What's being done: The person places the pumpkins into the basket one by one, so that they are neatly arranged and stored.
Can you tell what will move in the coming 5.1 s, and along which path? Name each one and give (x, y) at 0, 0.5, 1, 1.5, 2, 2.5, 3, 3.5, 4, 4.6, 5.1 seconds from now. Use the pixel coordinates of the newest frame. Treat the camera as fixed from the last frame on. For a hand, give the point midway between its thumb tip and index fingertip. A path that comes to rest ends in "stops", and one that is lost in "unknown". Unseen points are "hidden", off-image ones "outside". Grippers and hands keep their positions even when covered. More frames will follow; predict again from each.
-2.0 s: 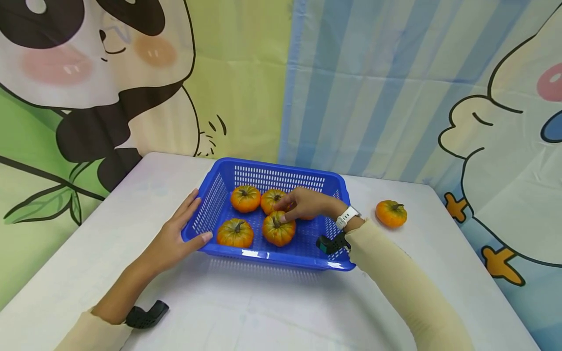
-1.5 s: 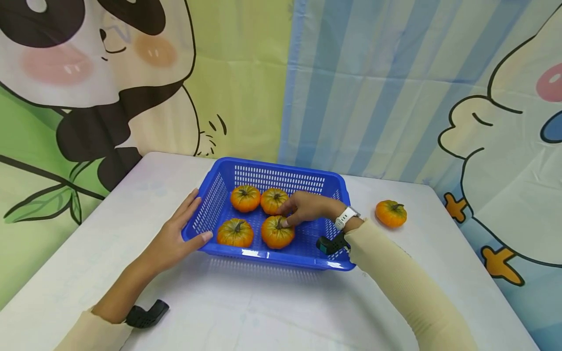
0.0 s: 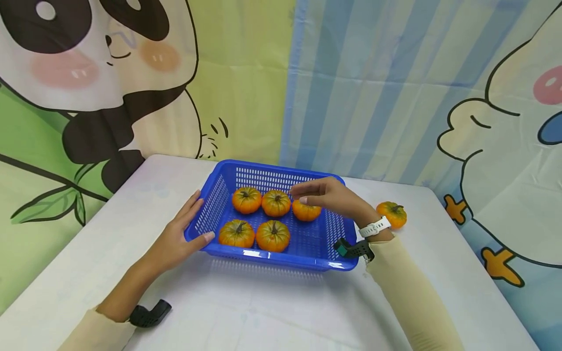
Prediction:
small orange pumpkin: (393, 215) (393, 215) (393, 215) (393, 215) (393, 215) (393, 215) (388, 215) (386, 214) (387, 214) (385, 205) (377, 202)
right hand: (294, 197) (322, 192) (350, 191) (382, 185) (418, 191) (419, 205) (401, 209) (397, 208) (399, 209) (398, 200) (390, 194)

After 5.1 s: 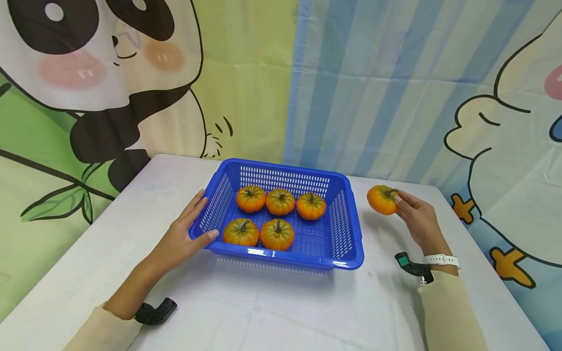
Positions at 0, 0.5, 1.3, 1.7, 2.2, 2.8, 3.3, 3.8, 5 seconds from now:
small orange pumpkin: (383, 200) (375, 191) (354, 191) (338, 197) (326, 200) (313, 216) (310, 226) (306, 236) (317, 246)
right hand: (396, 193) (387, 185) (362, 182) (344, 185) (329, 188) (310, 202) (303, 213) (296, 224) unknown

